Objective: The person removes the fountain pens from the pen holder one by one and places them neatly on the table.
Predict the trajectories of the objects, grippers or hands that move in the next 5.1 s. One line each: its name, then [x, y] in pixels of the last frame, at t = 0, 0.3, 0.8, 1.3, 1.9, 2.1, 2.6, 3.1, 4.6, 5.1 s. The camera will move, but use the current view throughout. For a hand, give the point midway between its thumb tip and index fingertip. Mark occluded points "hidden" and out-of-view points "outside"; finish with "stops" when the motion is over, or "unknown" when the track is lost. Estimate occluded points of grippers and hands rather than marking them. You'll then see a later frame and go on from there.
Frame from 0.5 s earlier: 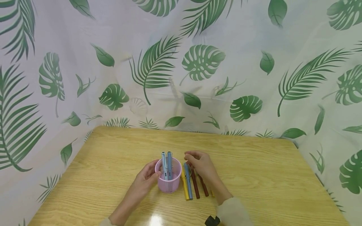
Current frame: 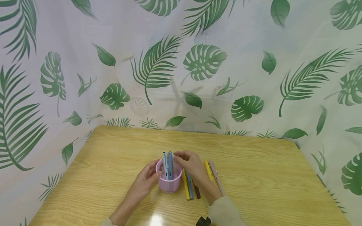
steel-blue fountain pen: [170, 168] [170, 168] [172, 168] [177, 165] [185, 161] [188, 158] [210, 156] [234, 159] [242, 165] [240, 166]
right hand: [180, 152] [176, 152] [178, 153] [187, 153] [199, 149] [203, 147] [219, 143] [240, 143] [245, 148] [243, 149]

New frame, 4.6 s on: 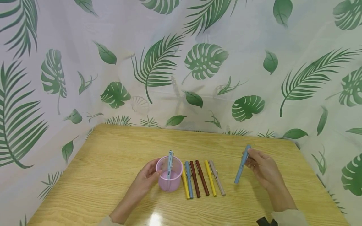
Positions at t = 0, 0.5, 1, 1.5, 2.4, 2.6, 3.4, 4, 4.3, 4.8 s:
steel-blue fountain pen: [242, 164] [240, 165] [237, 168] [232, 171] [229, 176] [228, 176] [226, 178] [223, 180] stops
right hand: [245, 147] [243, 149] [240, 150] [234, 152] [232, 157] [231, 157] [228, 159] [229, 157] [224, 154] [212, 151]

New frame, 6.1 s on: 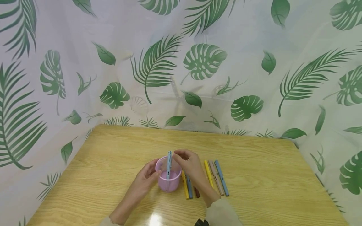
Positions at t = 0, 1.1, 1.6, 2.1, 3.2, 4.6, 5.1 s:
pale blue fountain pen: [169, 167] [175, 166] [180, 164] [189, 159] [236, 160] [245, 167] [244, 170]
right hand: [180, 150] [181, 152] [190, 152] [203, 148] [240, 144] [247, 149] [245, 151]

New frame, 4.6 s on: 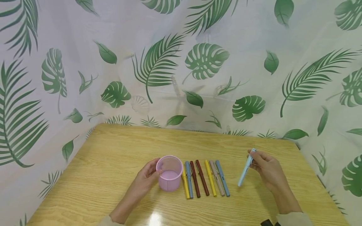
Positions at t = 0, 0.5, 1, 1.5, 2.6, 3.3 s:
pale blue fountain pen: [247, 168] [245, 171] [240, 173] [237, 175] [232, 176] hidden
right hand: [248, 150] [246, 151] [241, 154] [239, 155] [233, 157] unknown

